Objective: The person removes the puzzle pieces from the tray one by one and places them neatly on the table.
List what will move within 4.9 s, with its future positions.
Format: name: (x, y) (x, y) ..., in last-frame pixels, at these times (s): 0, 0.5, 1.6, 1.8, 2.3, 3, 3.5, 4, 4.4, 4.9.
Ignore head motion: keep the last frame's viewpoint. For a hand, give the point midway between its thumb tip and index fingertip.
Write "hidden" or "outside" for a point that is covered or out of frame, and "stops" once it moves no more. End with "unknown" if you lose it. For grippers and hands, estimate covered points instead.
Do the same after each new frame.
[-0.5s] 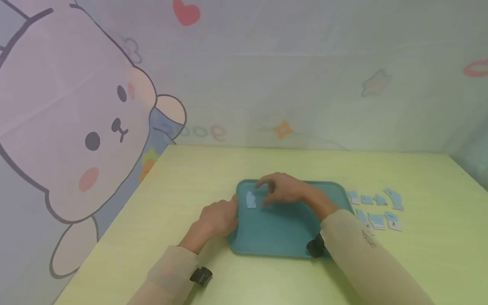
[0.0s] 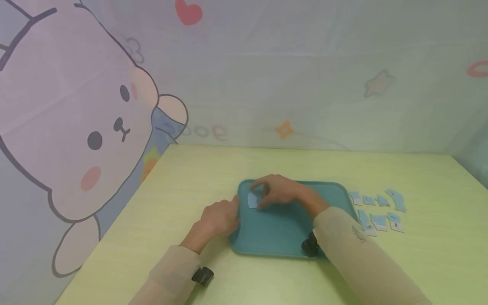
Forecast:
light blue puzzle piece: (252, 200) (252, 200) (262, 200) (272, 200) (286, 201) (300, 206) (314, 209) (330, 212) (342, 207) (356, 207)
right hand: (252, 196) (251, 196) (260, 195) (269, 195) (283, 197) (295, 202) (307, 205) (322, 207) (334, 204) (348, 204)

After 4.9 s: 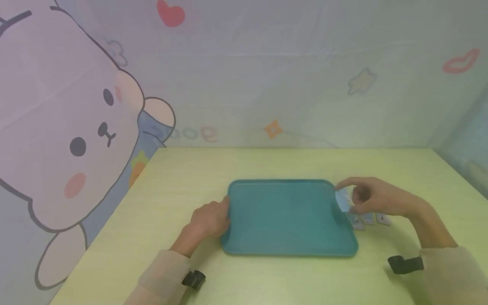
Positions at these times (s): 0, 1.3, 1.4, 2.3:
light blue puzzle piece: (342, 201) (359, 203) (359, 203) (377, 205)
right hand: (335, 198) (350, 198) (352, 198) (366, 199)

